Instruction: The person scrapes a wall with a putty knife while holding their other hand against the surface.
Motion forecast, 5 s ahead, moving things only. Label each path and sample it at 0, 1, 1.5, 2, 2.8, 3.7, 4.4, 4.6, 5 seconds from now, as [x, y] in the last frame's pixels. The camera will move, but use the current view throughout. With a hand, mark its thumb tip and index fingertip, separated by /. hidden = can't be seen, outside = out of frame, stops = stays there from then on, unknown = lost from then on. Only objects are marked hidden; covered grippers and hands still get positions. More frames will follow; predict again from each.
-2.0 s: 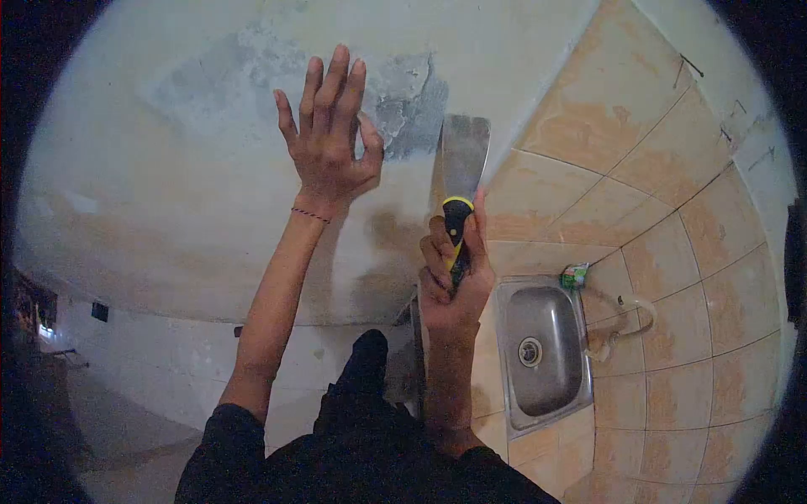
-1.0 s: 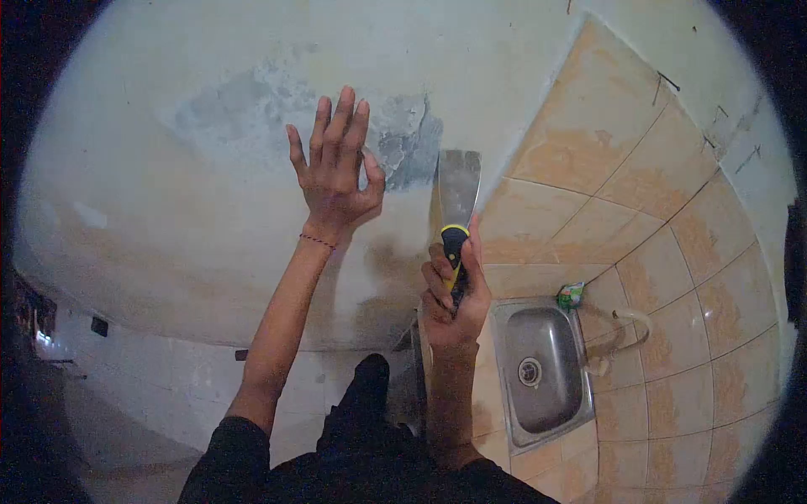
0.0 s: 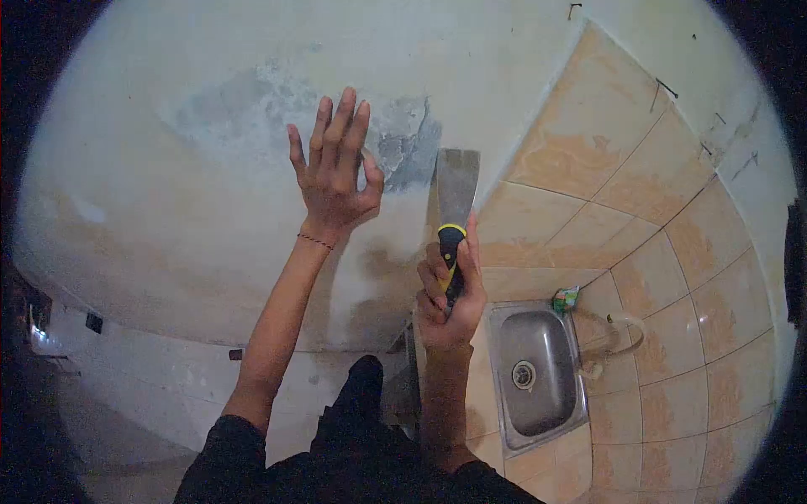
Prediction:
right hand: [472, 245]/[469, 213] [471, 242]/[467, 210] [453, 254]/[476, 223] [472, 250]/[469, 214] [464, 244]/[467, 213] stops

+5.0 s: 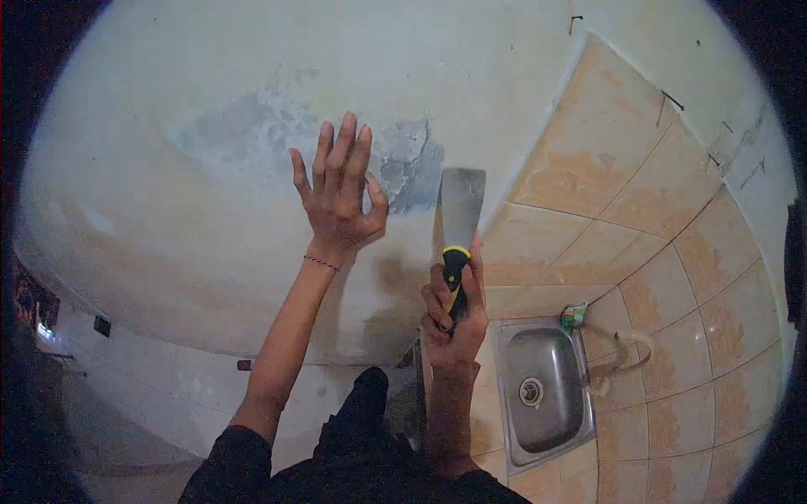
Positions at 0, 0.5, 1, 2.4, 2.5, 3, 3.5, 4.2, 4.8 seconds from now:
putty knife with black and yellow handle: [456, 247] [459, 240] [452, 254] [435, 257] [434, 255] [439, 251] [437, 256] [432, 260] [461, 236]
right hand: [472, 268]/[473, 235] [477, 265]/[475, 231] [468, 274]/[467, 242] [457, 274]/[442, 242] [457, 273]/[441, 250] [461, 273]/[443, 240] [459, 274]/[446, 249] [454, 277]/[441, 240] [480, 257]/[477, 221]

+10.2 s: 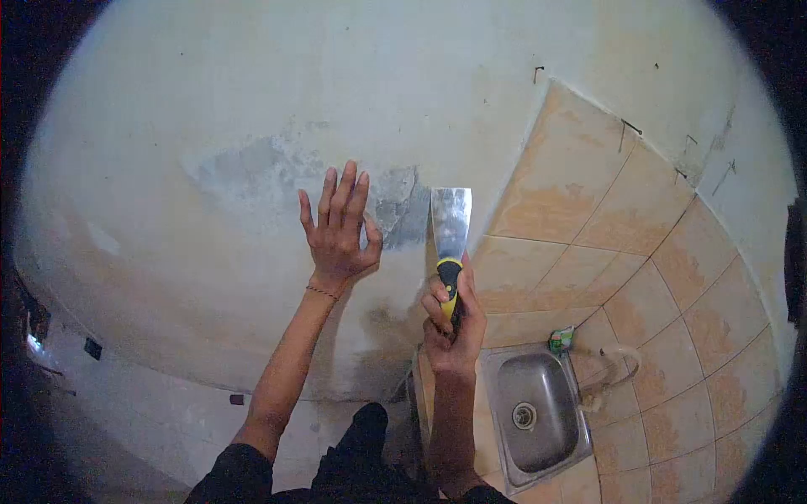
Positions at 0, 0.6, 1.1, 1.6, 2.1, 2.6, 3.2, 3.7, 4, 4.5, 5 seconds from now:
putty knife with black and yellow handle: [449, 258] [447, 253] [448, 283] [451, 272] [448, 278] [450, 276] [455, 269] [453, 268] [455, 267] [455, 271] [455, 259]
right hand: [471, 272]/[458, 246] [470, 271]/[449, 242] [434, 303]/[448, 278] [468, 286]/[458, 259] [463, 291]/[459, 266] [464, 288]/[461, 265] [473, 282]/[461, 256] [469, 279]/[460, 253] [471, 275]/[461, 251] [471, 279]/[461, 256] [470, 270]/[462, 245]

